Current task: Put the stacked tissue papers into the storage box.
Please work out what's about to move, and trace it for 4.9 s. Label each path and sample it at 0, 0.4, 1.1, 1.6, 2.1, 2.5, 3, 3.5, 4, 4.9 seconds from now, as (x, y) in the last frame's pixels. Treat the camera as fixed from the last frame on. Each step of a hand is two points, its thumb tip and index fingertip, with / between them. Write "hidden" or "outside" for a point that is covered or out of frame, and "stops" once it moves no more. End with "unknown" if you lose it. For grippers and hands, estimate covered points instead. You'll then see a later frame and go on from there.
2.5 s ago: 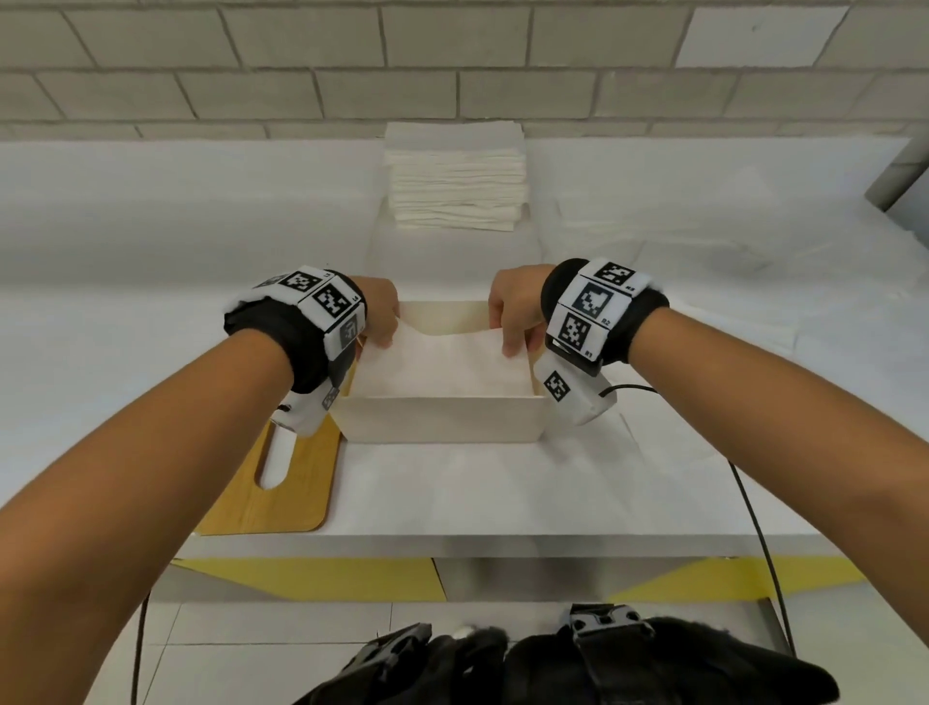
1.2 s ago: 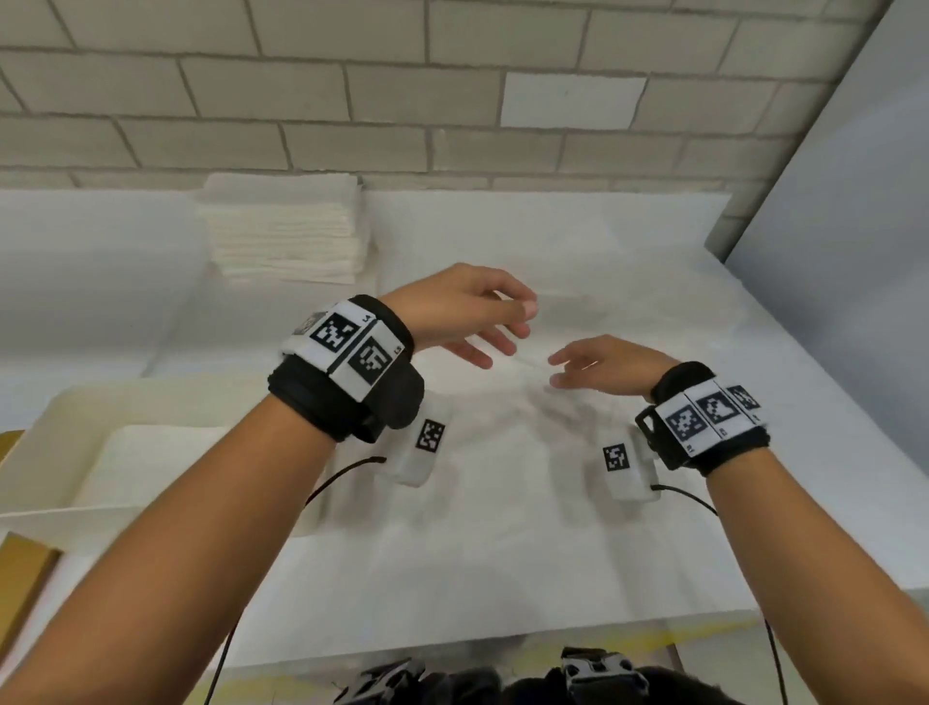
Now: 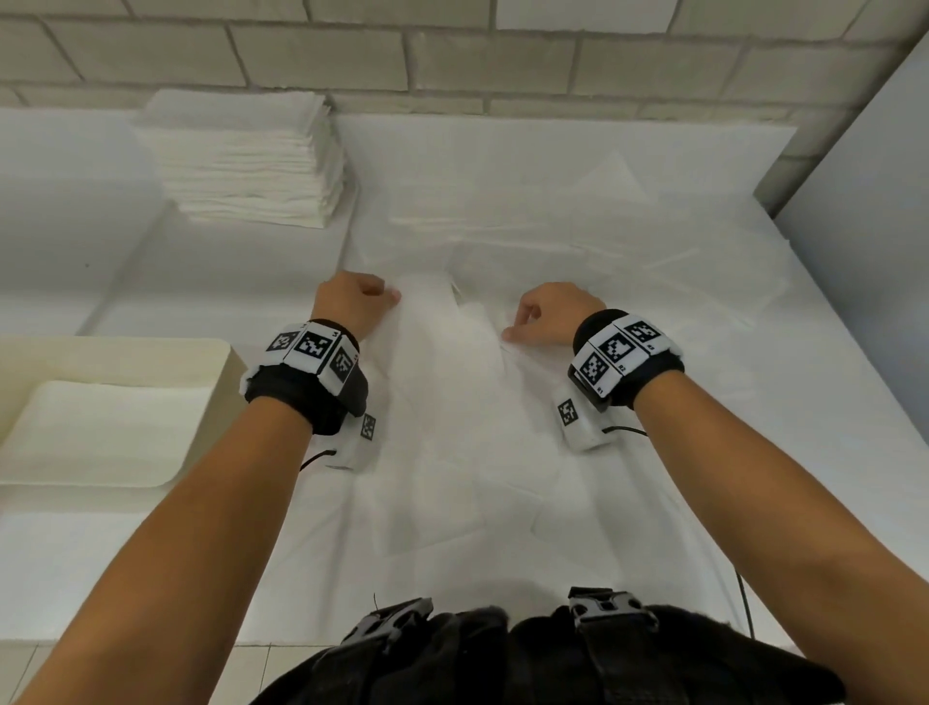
stack of white tissue papers: (440, 349) (444, 310) (482, 259) (508, 263) (527, 237) (509, 267) (493, 123) (438, 234) (395, 280) (422, 285)
white tissue sheet: hidden hidden hidden hidden hidden hidden hidden hidden (501, 298) (550, 261)
left hand: (395, 289)/(394, 300) (436, 257)/(429, 257) (431, 193)/(435, 181) (458, 217)/(464, 191) (495, 250)/(497, 245) (507, 242)/(504, 208) (442, 163)/(391, 181) (439, 221)/(423, 208) (399, 266)/(388, 265) (427, 260)/(416, 263)
right hand: (504, 330)/(519, 328) (452, 275)/(466, 255) (541, 208)/(552, 192) (540, 189)/(542, 179) (569, 146)/(577, 138) (525, 179)/(536, 113) (559, 157)/(569, 143) (524, 241)/(522, 259) (529, 324)/(548, 280) (577, 246)/(582, 239)

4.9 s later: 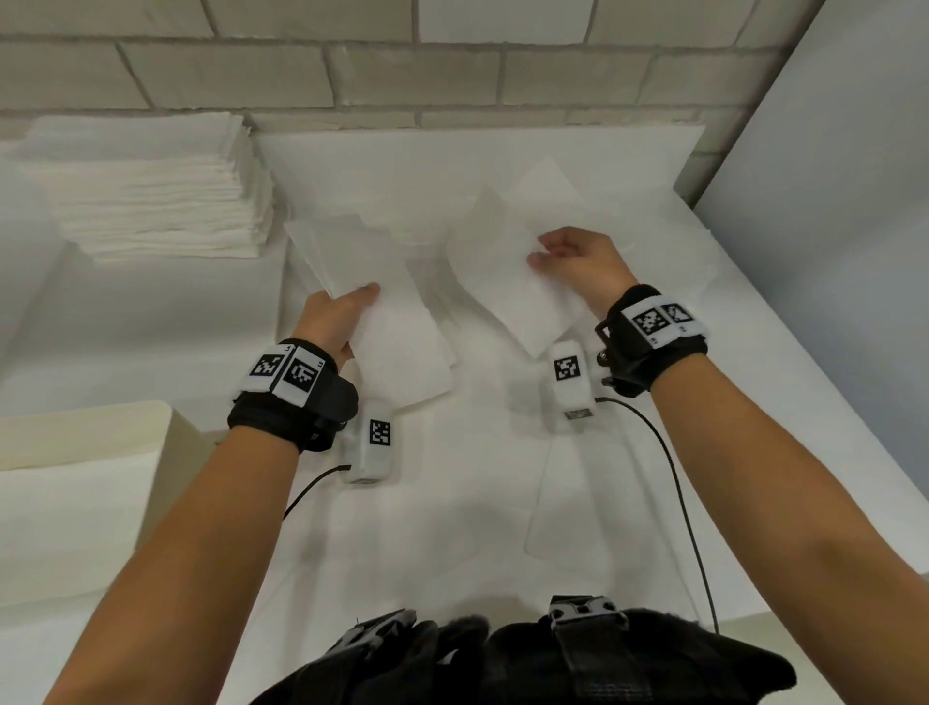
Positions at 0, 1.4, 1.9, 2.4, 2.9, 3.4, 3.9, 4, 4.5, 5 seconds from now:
stack of white tissue papers: (377, 310) (475, 313) (445, 291) (371, 316) (384, 317) (351, 226) (482, 319) (475, 296) (451, 304) (452, 287)
white tissue sheet: hidden hidden hidden (496, 333) (494, 304) (537, 300) hidden hidden hidden hidden
left hand: (379, 284)/(367, 286) (491, 298)/(483, 278) (454, 263)/(447, 251) (365, 294)/(351, 283) (383, 295)/(377, 281) (340, 217)/(328, 210) (496, 298)/(493, 284) (487, 296)/(482, 266) (469, 263)/(446, 239) (472, 277)/(449, 259)
right hand: (529, 255)/(532, 248) (448, 234)/(434, 177) (452, 280)/(443, 246) (501, 359)/(524, 312) (522, 287)/(531, 299) (513, 278)/(508, 276) (453, 252)/(440, 210) (457, 239)/(447, 117) (465, 290)/(463, 230) (462, 299)/(470, 241)

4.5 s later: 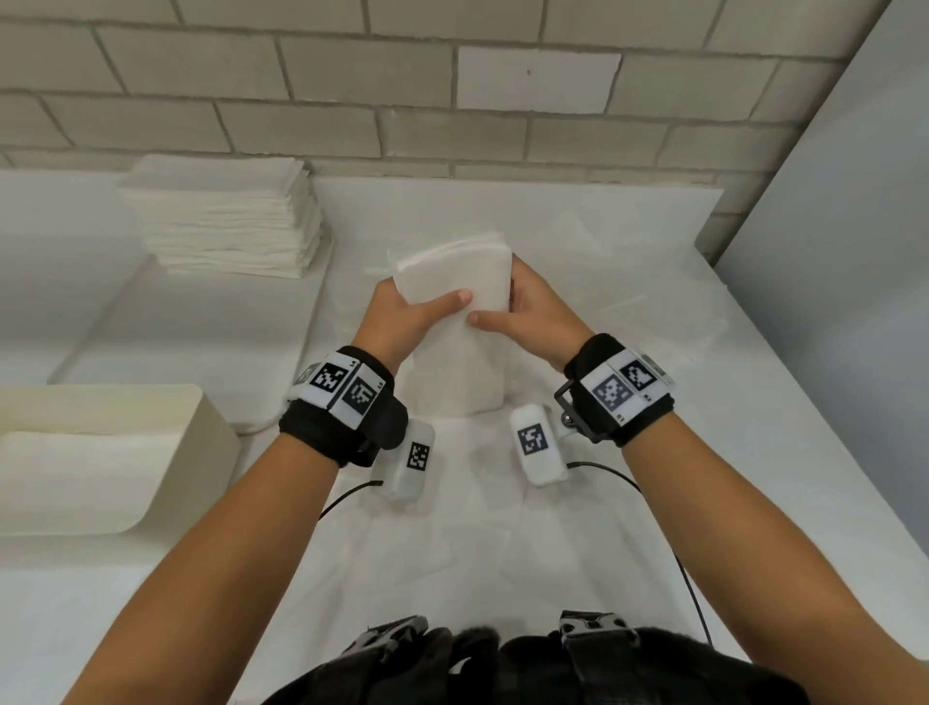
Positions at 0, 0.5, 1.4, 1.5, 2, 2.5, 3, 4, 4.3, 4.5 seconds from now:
stack of white tissue papers: (453, 327) (456, 313) (433, 296) (446, 305) (463, 358) (466, 349) (467, 358) (431, 322) (310, 294) (147, 333)
left hand: (469, 291)/(454, 269) (472, 303)/(456, 287) (398, 270)/(377, 250) (387, 282)/(362, 250) (421, 368)/(406, 340) (420, 370)/(411, 346) (410, 366)/(408, 345) (343, 324)/(359, 316) (197, 278)/(189, 272) (30, 321)/(44, 324)
right hand: (467, 315)/(471, 264) (465, 323)/(478, 274) (501, 340)/(500, 315) (517, 329)/(517, 307) (513, 358)/(519, 335) (517, 354)/(520, 335) (516, 370)/(521, 351) (507, 313)/(492, 299) (402, 287)/(403, 253) (254, 310)/(254, 271)

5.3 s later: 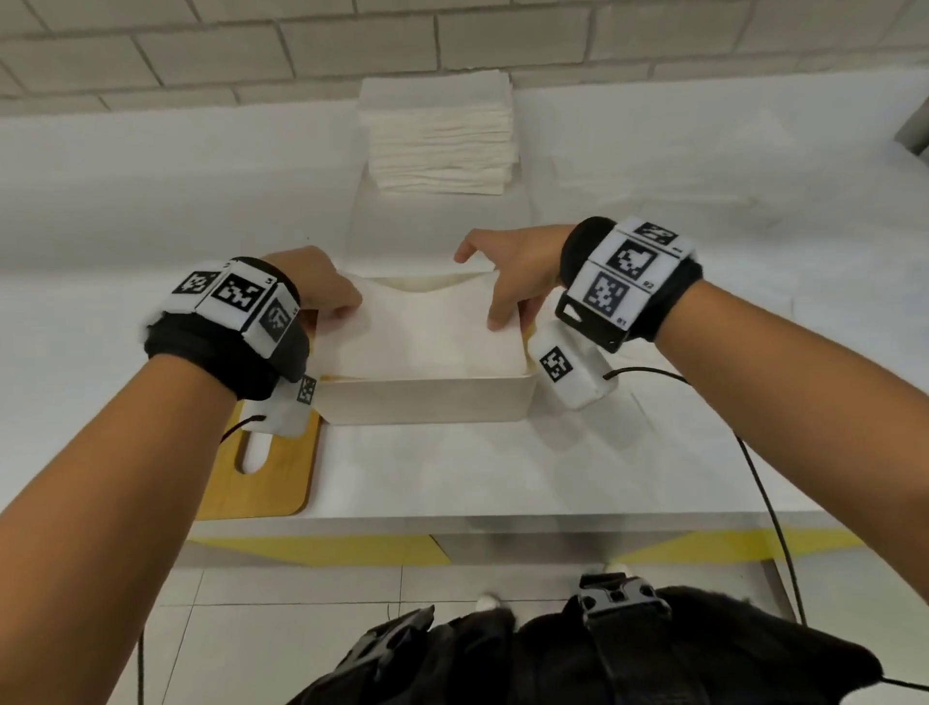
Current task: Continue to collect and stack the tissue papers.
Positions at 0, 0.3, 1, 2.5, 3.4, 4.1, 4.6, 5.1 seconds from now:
stack of white tissue papers: (421, 331) (418, 349) (449, 352) stops
stack of white tissue papers: hidden hidden hidden (748, 265) (644, 260) (698, 232) (723, 242) (730, 250)
left hand: (344, 318)/(332, 317) (341, 322)/(328, 326) (444, 253)/(420, 262) (718, 283)/(681, 169) (647, 228)/(632, 224) (719, 157)/(696, 198) (693, 153)/(704, 180) (740, 181)/(736, 179)
right hand: (490, 329)/(459, 266) (489, 331)/(458, 278) (491, 252)/(485, 242) (771, 268)/(788, 260) (733, 253)/(742, 219) (758, 178)/(727, 183) (776, 148)/(768, 144) (732, 161)/(726, 157)

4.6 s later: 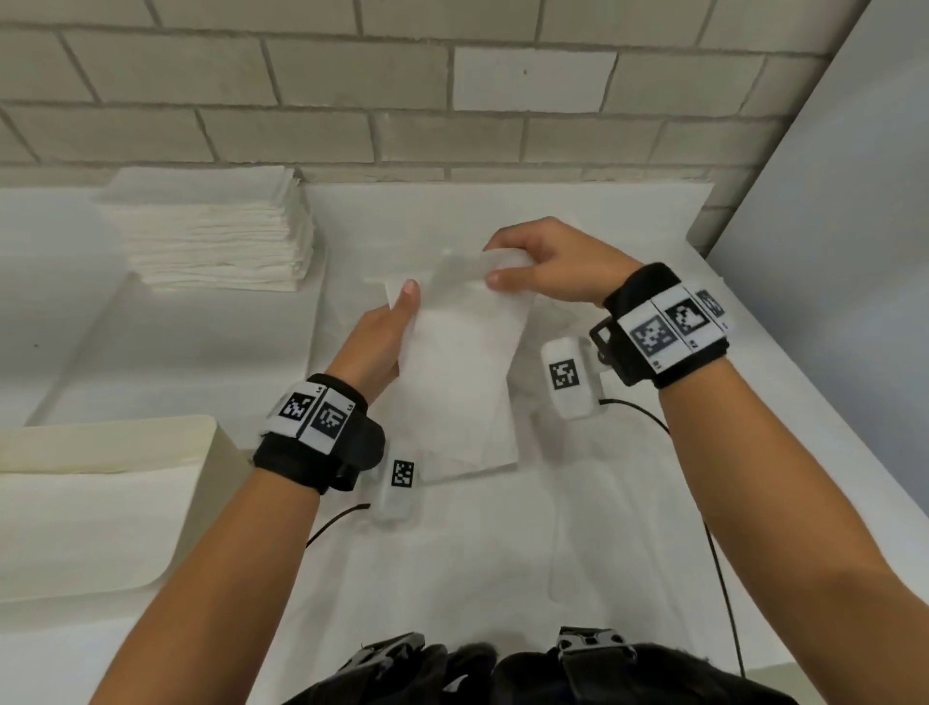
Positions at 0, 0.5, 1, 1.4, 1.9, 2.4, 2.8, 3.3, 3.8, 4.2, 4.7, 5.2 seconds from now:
stack of white tissue papers: (457, 371) (465, 379) (423, 380) (467, 402) (470, 400) (463, 389) (437, 382) (487, 376) (457, 378) (416, 371) (486, 386) (502, 389)
white tissue sheet: hidden hidden (602, 490) (602, 490) (578, 468) (558, 524) (553, 483) hidden hidden hidden hidden hidden
left hand: (416, 277)/(444, 301) (456, 311)/(463, 304) (403, 327)/(408, 315) (443, 356)/(452, 348) (459, 349)/(463, 344) (445, 339)/(449, 336) (414, 329)/(423, 319) (447, 299)/(480, 306) (430, 311)/(441, 312) (393, 327)/(399, 319) (472, 346)/(473, 342) (483, 346)/(483, 343)
right hand: (487, 278)/(480, 274) (455, 286)/(453, 281) (599, 439)/(594, 390) (590, 441)/(584, 403) (577, 393)/(568, 370) (603, 549)/(519, 492) (561, 502)/(546, 479) (472, 341)/(471, 320) (460, 324)/(476, 308) (580, 348)/(599, 326) (597, 362)/(632, 330) (614, 353)/(621, 331)

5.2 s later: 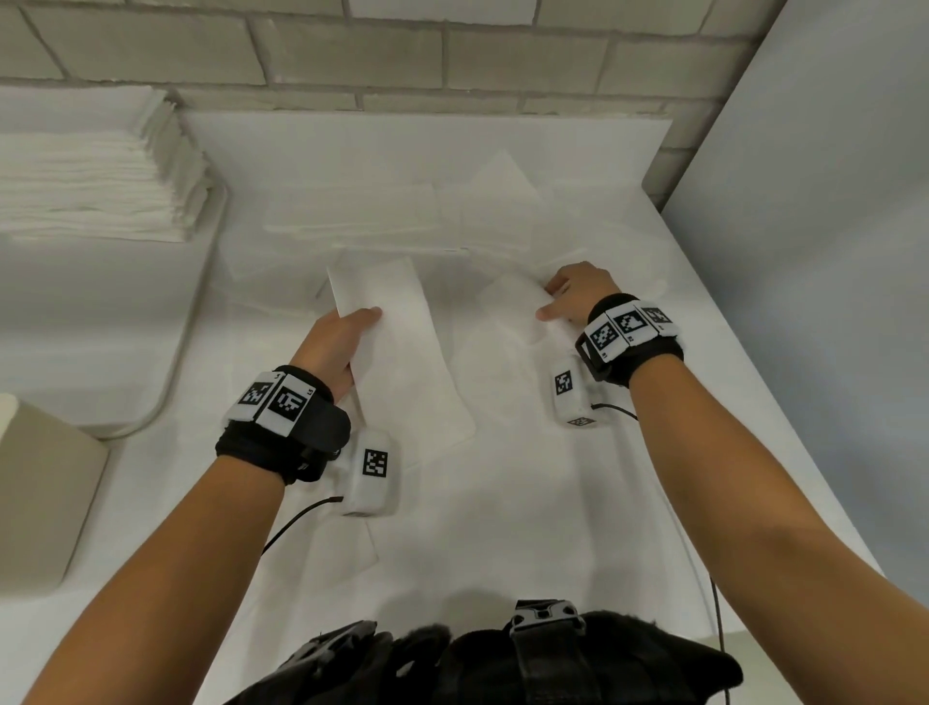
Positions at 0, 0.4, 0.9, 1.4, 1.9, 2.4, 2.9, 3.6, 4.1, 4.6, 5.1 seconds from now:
stack of white tissue papers: (404, 356) (403, 361) (409, 357) (394, 360) (385, 332) (327, 270) (367, 345) (372, 360) (371, 348) (370, 342) (361, 340)
left hand: (379, 309)/(385, 305) (375, 313)/(381, 307) (381, 311)/(388, 305) (336, 279)/(383, 300) (361, 298)/(376, 295) (285, 253)/(300, 242) (300, 363)/(286, 331) (335, 383)/(308, 326) (328, 349)/(320, 327) (335, 370)/(323, 343) (318, 349)/(308, 329)
right hand: (536, 316)/(550, 291) (496, 352)/(500, 320) (506, 311)/(511, 318) (385, 371)/(394, 380) (380, 385)/(389, 392) (380, 305)/(382, 280) (439, 348)/(446, 319) (421, 372)/(428, 330) (413, 343)/(421, 318) (412, 352)/(425, 330) (416, 336)/(438, 245)

